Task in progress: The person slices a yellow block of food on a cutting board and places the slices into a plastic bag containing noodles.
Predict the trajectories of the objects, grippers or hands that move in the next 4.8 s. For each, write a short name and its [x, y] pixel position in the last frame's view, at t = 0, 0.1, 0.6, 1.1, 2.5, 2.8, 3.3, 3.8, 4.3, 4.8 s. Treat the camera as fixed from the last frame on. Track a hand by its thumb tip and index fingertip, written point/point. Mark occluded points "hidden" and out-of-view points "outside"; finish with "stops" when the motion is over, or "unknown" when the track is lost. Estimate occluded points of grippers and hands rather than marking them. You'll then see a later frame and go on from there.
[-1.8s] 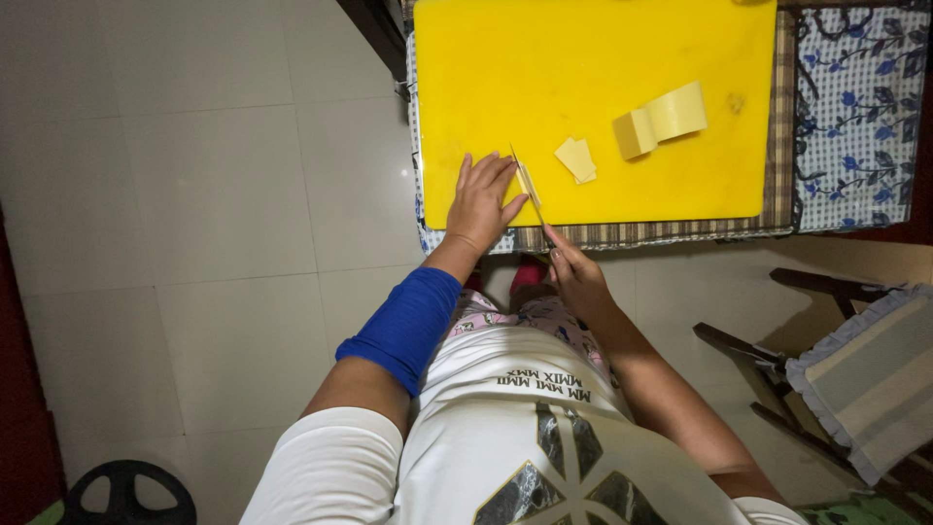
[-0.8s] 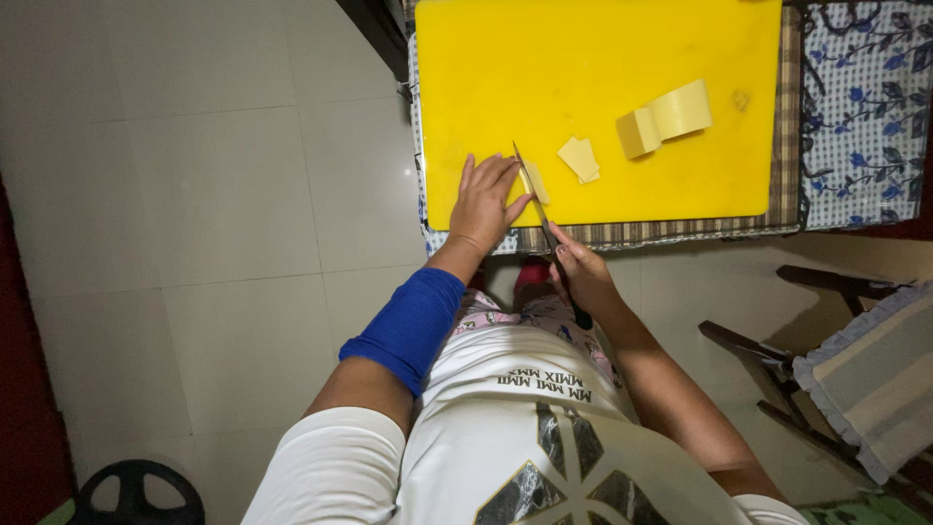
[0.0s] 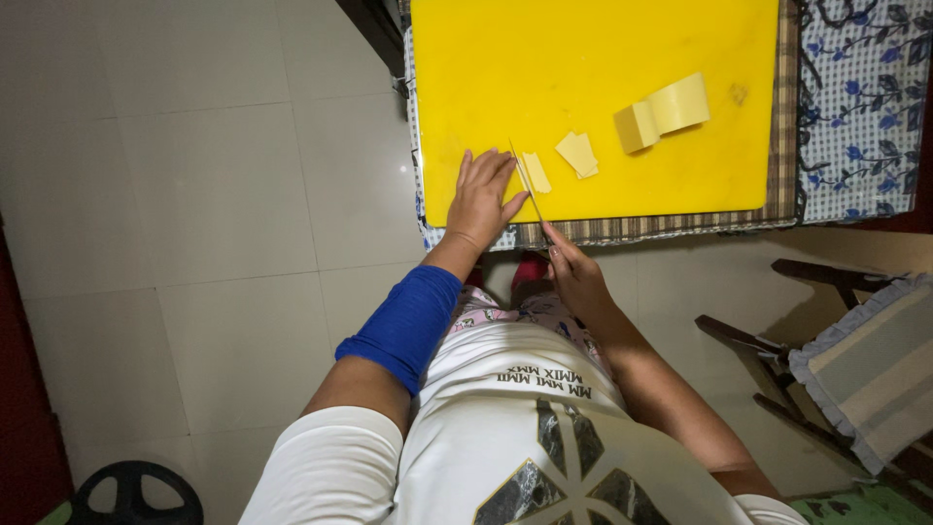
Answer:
black-handled kitchen knife: [542, 223] [542, 223] [542, 223] [543, 232] [565, 240] [567, 237] [563, 229] [568, 227] [575, 241] [555, 235]
cheese slice cut into strips: [532, 174] [532, 174] [532, 176] [527, 174] [515, 186] [511, 188] [498, 181] [475, 185] [473, 187] [462, 184]
left hand: [524, 194]/[512, 160] [524, 194]/[513, 160] [524, 196]/[512, 162] [512, 158]/[500, 138] [516, 166]/[527, 164] [516, 166]/[526, 161] [500, 170]/[512, 162] [468, 179]/[471, 173] [470, 188]/[467, 178] [472, 180]/[465, 167]
right hand: [552, 253]/[545, 226] [551, 253]/[544, 226] [549, 253]/[544, 225] [558, 248]/[545, 218] [586, 248]/[564, 221] [589, 247]/[565, 220] [589, 234]/[562, 211] [590, 235]/[568, 212] [592, 245]/[570, 230] [566, 248]/[542, 223]

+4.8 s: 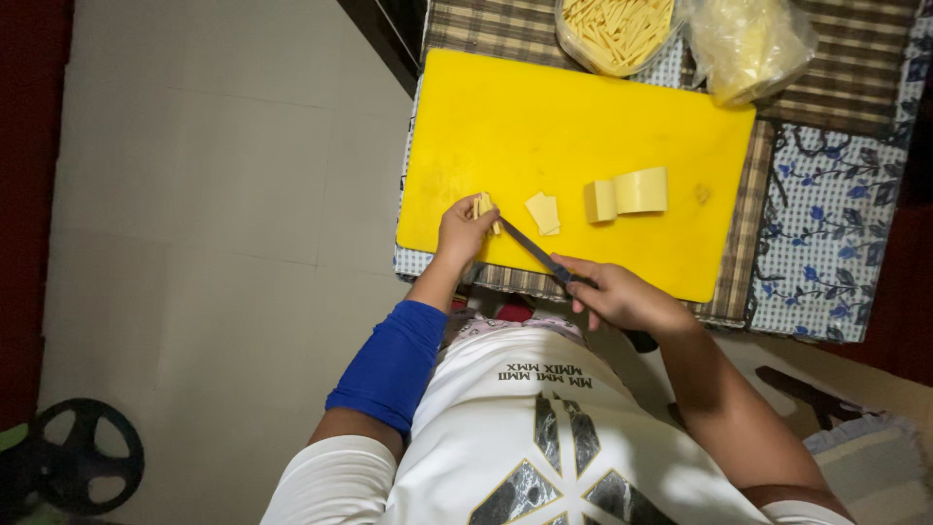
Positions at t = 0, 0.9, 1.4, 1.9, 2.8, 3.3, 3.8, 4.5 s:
black-handled kitchen knife: [563, 274] [626, 293] [635, 301] [644, 307] [654, 309] [658, 308] [673, 316] [661, 304]
cheese slice cut into strips: [487, 211] [514, 176] [536, 193] [548, 203] [548, 191] [545, 166] [575, 23] hidden
left hand: [497, 210]/[493, 197] [520, 168]/[523, 165] [534, 211]/[539, 190] [539, 208]/[547, 200] [542, 198]/[543, 192] [557, 173]/[552, 176] [584, 35]/[586, 32] [525, 76]/[530, 64]
right hand: [570, 288]/[553, 261] [633, 313]/[625, 278] [640, 322]/[635, 286] [649, 335]/[646, 295] [659, 338]/[657, 296] [662, 337]/[660, 296] [678, 341]/[676, 301] [666, 331]/[665, 292]

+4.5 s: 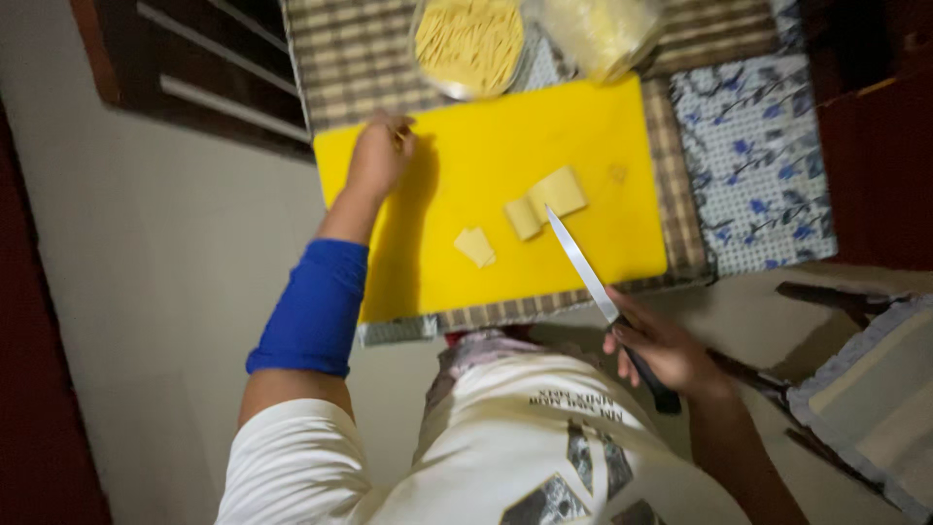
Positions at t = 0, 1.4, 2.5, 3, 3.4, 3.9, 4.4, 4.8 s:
black-handled kitchen knife: [606, 305] [496, 311] [491, 303] stops
thin yellow cheese slice: [474, 246] [466, 269] stops
left hand: [409, 138]/[409, 125] [457, 273]/[452, 252] [471, 277]/[457, 249] [473, 281]/[461, 253] stops
right hand: [618, 330]/[608, 290] [508, 344]/[503, 314] [506, 332]/[494, 303] stops

